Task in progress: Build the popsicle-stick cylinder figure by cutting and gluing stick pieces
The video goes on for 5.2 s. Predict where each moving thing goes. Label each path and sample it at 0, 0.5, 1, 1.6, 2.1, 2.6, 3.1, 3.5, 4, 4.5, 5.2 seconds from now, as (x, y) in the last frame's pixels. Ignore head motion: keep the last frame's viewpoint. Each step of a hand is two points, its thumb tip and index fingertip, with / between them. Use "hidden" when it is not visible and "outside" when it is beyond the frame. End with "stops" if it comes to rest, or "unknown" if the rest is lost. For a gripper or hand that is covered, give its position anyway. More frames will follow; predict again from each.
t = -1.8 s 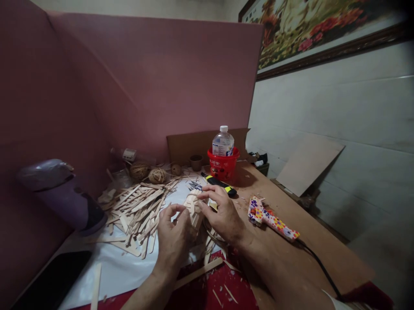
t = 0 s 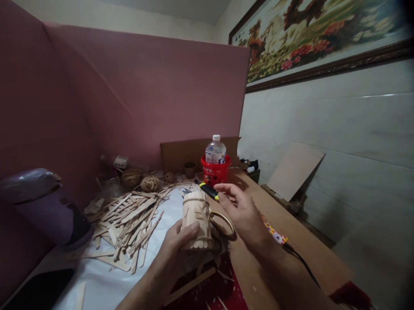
floral-patterned hot glue gun: (270, 230) (257, 222) (253, 226) (245, 237) (242, 236) (243, 236) (244, 234) (244, 234) (244, 234) (242, 233) (251, 213)
left hand: (202, 220)/(208, 219) (195, 218)/(200, 212) (194, 221)/(202, 210) (199, 225)/(203, 212) (201, 226)/(205, 213) (200, 227)/(205, 214) (200, 225)/(206, 213) (200, 225)/(207, 216) (199, 224)/(206, 215) (199, 224)/(209, 215) (193, 220)/(204, 217)
right hand: (219, 191)/(216, 188) (261, 231)/(253, 215) unknown

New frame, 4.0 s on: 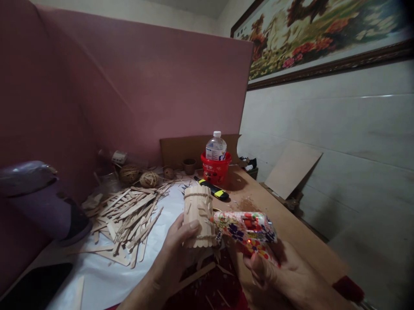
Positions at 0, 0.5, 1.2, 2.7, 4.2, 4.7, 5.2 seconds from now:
floral-patterned hot glue gun: (246, 230) (245, 228) (251, 210) (253, 217) stops
left hand: (201, 220)/(208, 211) (200, 219)/(210, 211) (195, 216)/(206, 212) (181, 215)/(176, 205) (191, 214)/(187, 225) stops
right hand: (248, 253)/(242, 240) (247, 251)/(241, 245) (257, 212)/(252, 206) (210, 241)/(219, 179) (216, 242)/(212, 190) stops

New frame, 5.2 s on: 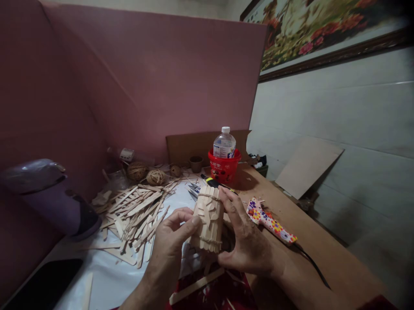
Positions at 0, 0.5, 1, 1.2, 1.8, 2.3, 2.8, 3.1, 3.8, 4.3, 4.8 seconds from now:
left hand: (199, 217)/(196, 227) (193, 213)/(191, 208) (203, 219)/(202, 203) (204, 218)/(202, 204) (201, 219)/(204, 203) (204, 220)/(203, 204) (196, 213)/(197, 209) stops

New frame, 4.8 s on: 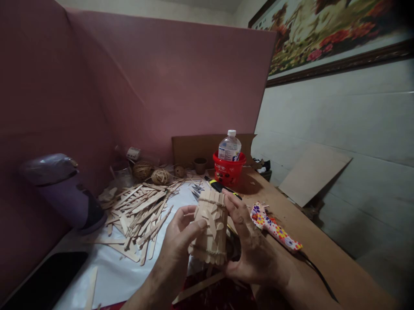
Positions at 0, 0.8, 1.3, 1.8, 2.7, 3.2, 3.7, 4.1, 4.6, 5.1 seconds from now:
popsicle-stick cylinder figure: (210, 227) (211, 227) (211, 225) (210, 225) (211, 224) (207, 219) (210, 223) (205, 215) (209, 218) (211, 223)
floral-patterned hot glue gun: (270, 226) (270, 226) (270, 226) (270, 226) (270, 226) (270, 226) (270, 226) (265, 219) (279, 207) (275, 241)
left hand: (204, 216)/(200, 210) (199, 212)/(200, 209) (202, 217)/(198, 222) (197, 217)/(193, 226) (199, 207)/(212, 216) (211, 220)/(219, 210) (218, 225)/(217, 211) (206, 214)/(213, 207) (210, 220)/(218, 212) (214, 225)/(218, 215)
right hand: (222, 252)/(226, 198) (219, 252)/(227, 198) (221, 250)/(228, 198) (221, 249)/(227, 198) (217, 255)/(235, 194) (218, 262)/(235, 190) (238, 232)/(226, 231) (267, 218)/(267, 209) (277, 214)/(269, 215) (289, 274)/(270, 260)

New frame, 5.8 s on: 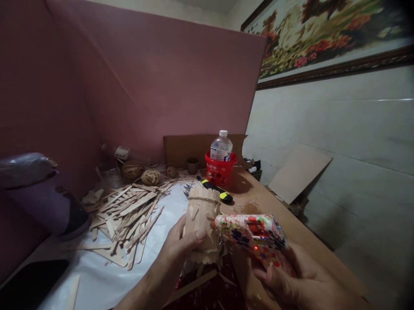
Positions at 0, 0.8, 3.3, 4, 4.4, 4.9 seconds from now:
popsicle-stick cylinder figure: (202, 224) (202, 224) (196, 216) (200, 221) (207, 220) (206, 221)
floral-patterned hot glue gun: (254, 235) (256, 238) (256, 217) (263, 224) stops
left hand: (207, 226)/(211, 213) (206, 227)/(211, 214) (196, 217)/(208, 211) (192, 216)/(210, 213) (184, 216)/(180, 206) (179, 206)/(176, 203)
right hand: (265, 271)/(241, 245) (270, 276)/(242, 254) (259, 223)/(259, 217) (208, 258)/(219, 179) (212, 254)/(230, 185) (214, 248)/(224, 188)

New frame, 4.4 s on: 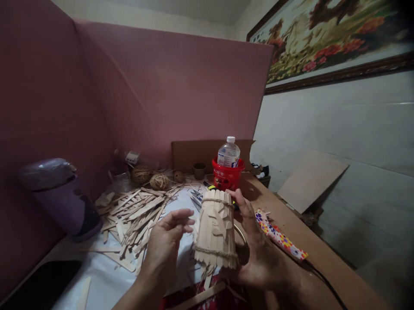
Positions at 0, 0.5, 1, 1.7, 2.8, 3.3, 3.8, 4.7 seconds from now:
left hand: (193, 223)/(188, 212) (188, 212)/(184, 209) (196, 216)/(192, 218) (203, 223)/(200, 226) (204, 225)/(205, 224) (204, 224)/(199, 229) (205, 224)/(198, 224) (208, 226)/(198, 224)
right hand: (221, 264)/(239, 193) (223, 257)/(233, 196) (226, 256)/(227, 197) (224, 258)/(224, 201) (221, 258)/(225, 203) (220, 258)/(224, 203) stops

